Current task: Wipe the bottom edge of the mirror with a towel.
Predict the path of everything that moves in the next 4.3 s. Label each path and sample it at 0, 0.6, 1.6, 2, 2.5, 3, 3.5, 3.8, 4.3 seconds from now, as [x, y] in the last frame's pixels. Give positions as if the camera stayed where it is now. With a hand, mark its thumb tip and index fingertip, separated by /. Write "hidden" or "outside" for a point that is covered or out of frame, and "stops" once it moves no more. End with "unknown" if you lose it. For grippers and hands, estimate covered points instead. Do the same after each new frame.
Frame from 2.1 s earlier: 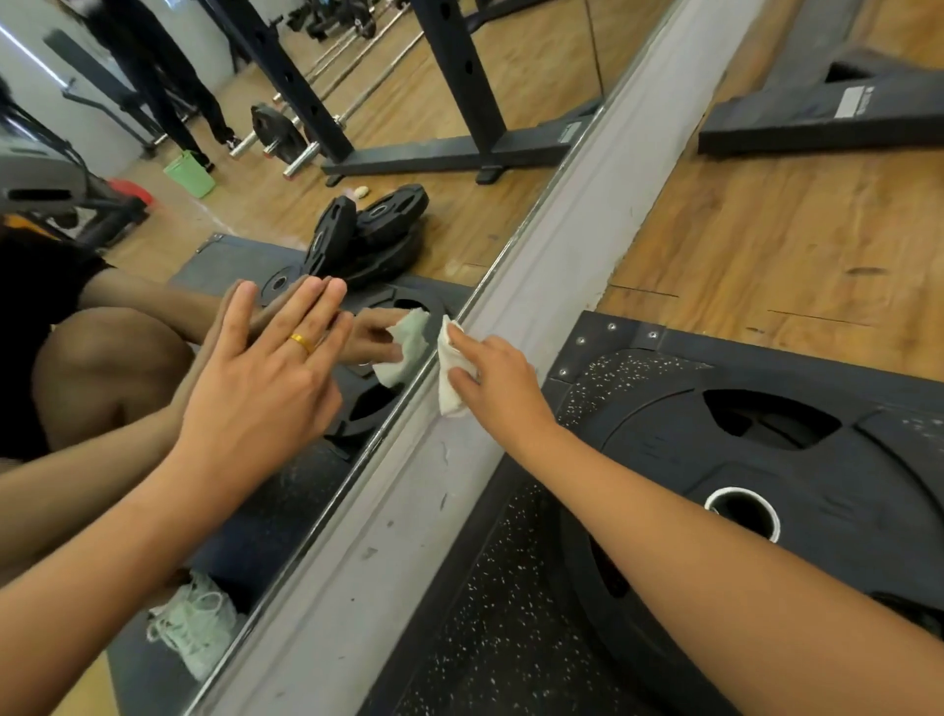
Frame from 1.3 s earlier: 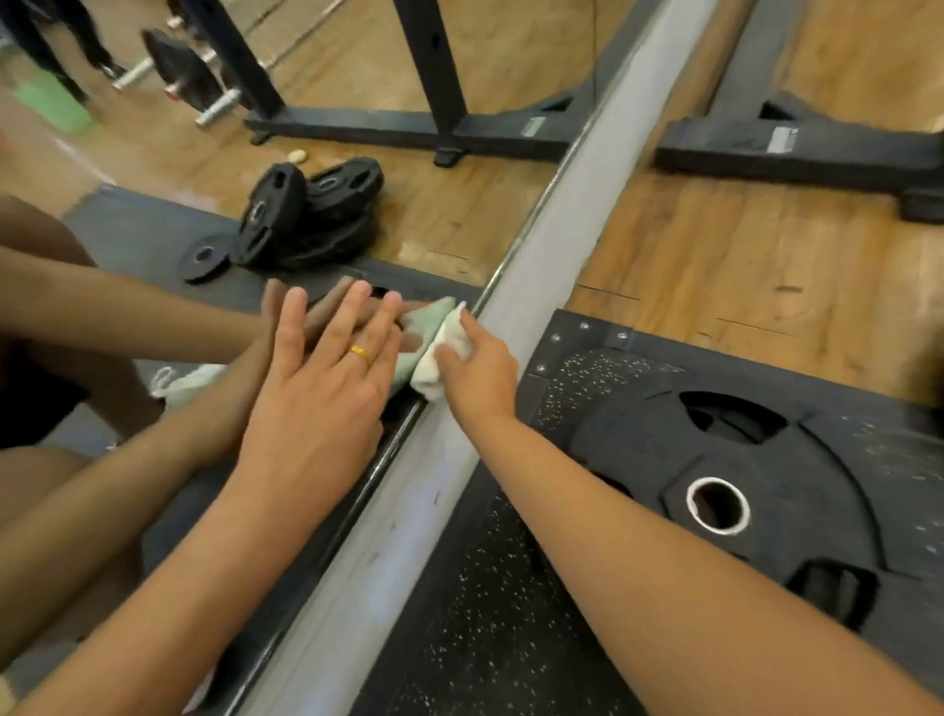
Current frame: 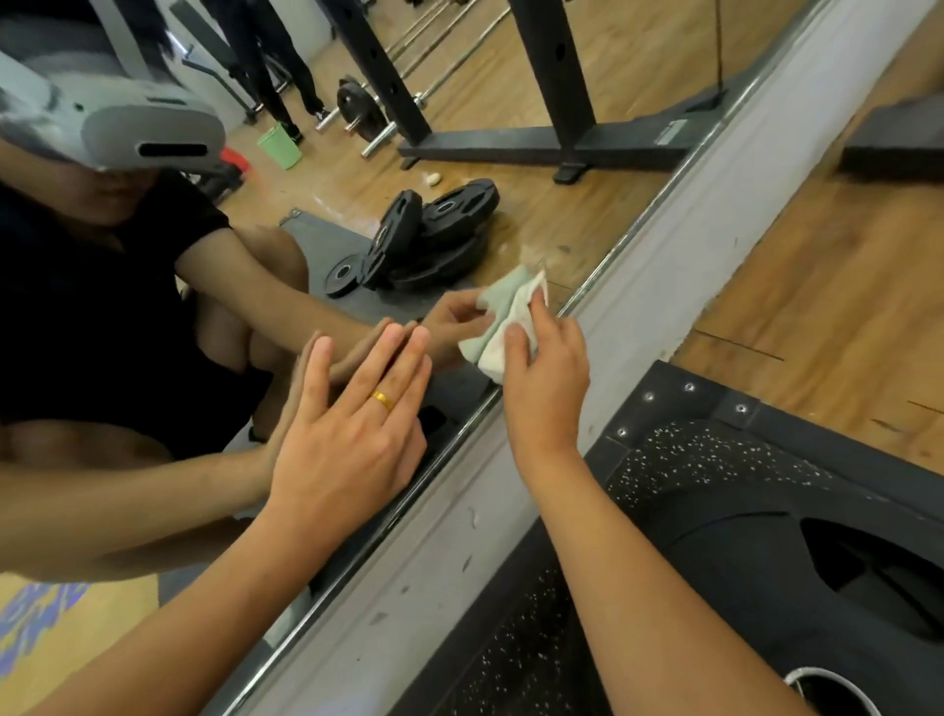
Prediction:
small white towel: [513, 326] [541, 336] [573, 266] [564, 311] [626, 288] [594, 217] [624, 225] [583, 245] [603, 234]
left hand: [410, 402]/[413, 338] [409, 401]/[413, 339] [409, 399]/[412, 338] [448, 452]/[464, 379] [503, 329]/[510, 258] [503, 315]/[509, 252] stops
right hand: [519, 326]/[537, 287] [549, 326]/[570, 289] [577, 263]/[599, 224] [570, 300]/[592, 271] [631, 282]/[655, 249] [602, 206]/[620, 174] [629, 211]/[647, 179] [589, 234]/[610, 200] [612, 223]/[635, 193]

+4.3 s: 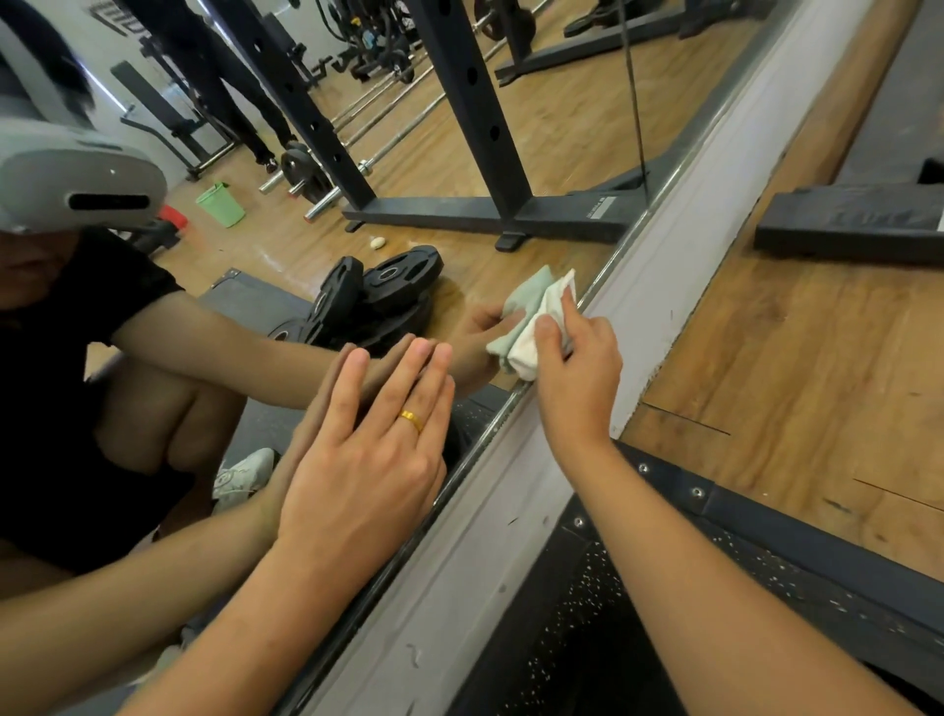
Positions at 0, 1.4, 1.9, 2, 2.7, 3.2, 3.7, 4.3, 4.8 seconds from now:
small white towel: [543, 325] [628, 230] [602, 196] [560, 223] [597, 279] [538, 281] [512, 301] [540, 346] [516, 302]
left hand: [431, 423]/[432, 353] [423, 425]/[425, 351] [424, 432]/[426, 355] [426, 430]/[425, 354] [426, 428]/[427, 353] [433, 442]/[430, 365] [439, 443]/[440, 364] stops
right hand: [551, 315]/[572, 283] [633, 216]/[642, 199] [608, 189]/[616, 160] [565, 221]/[570, 184] [598, 273]/[613, 253] [542, 280]/[549, 242] [518, 302]/[529, 263] [545, 334]/[555, 302] [521, 298]/[537, 261]

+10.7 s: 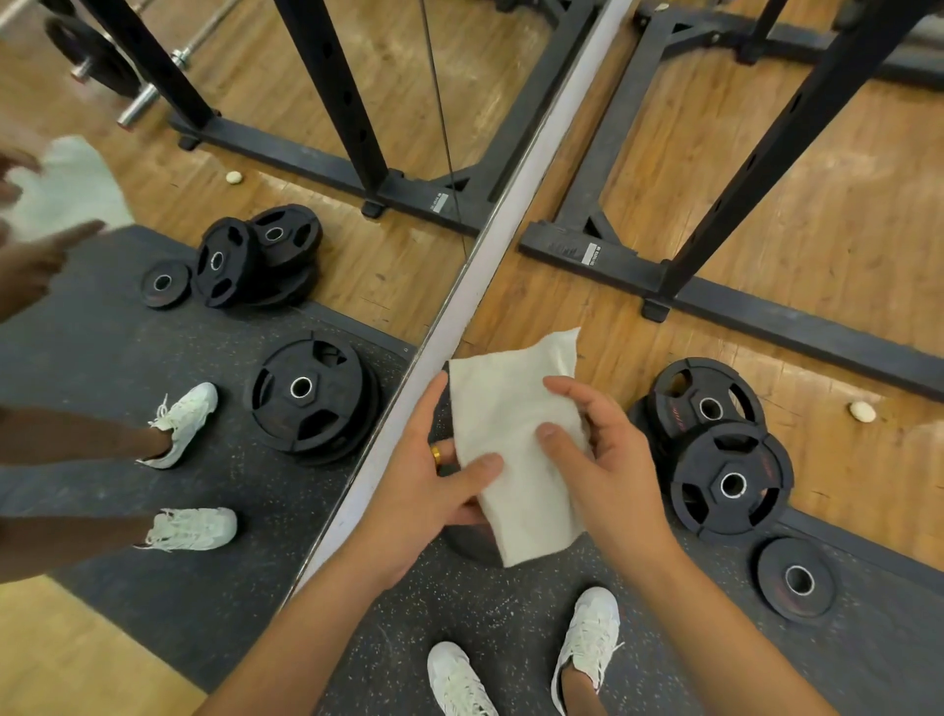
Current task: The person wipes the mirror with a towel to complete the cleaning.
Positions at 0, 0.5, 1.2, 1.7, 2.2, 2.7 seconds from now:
small white towel: [516, 446] [504, 475] [497, 477] [512, 472] [526, 461] [505, 488]
left hand: [497, 457]/[453, 376] [474, 447]/[475, 443] [470, 466]/[471, 440] [474, 475]/[471, 402] [503, 466]/[499, 412] [488, 492]/[488, 458]
right hand: [542, 426]/[547, 384] [531, 432]/[532, 443] [519, 481]/[520, 425] [544, 484]/[546, 407] [565, 473]/[558, 422] [526, 494]/[522, 460]

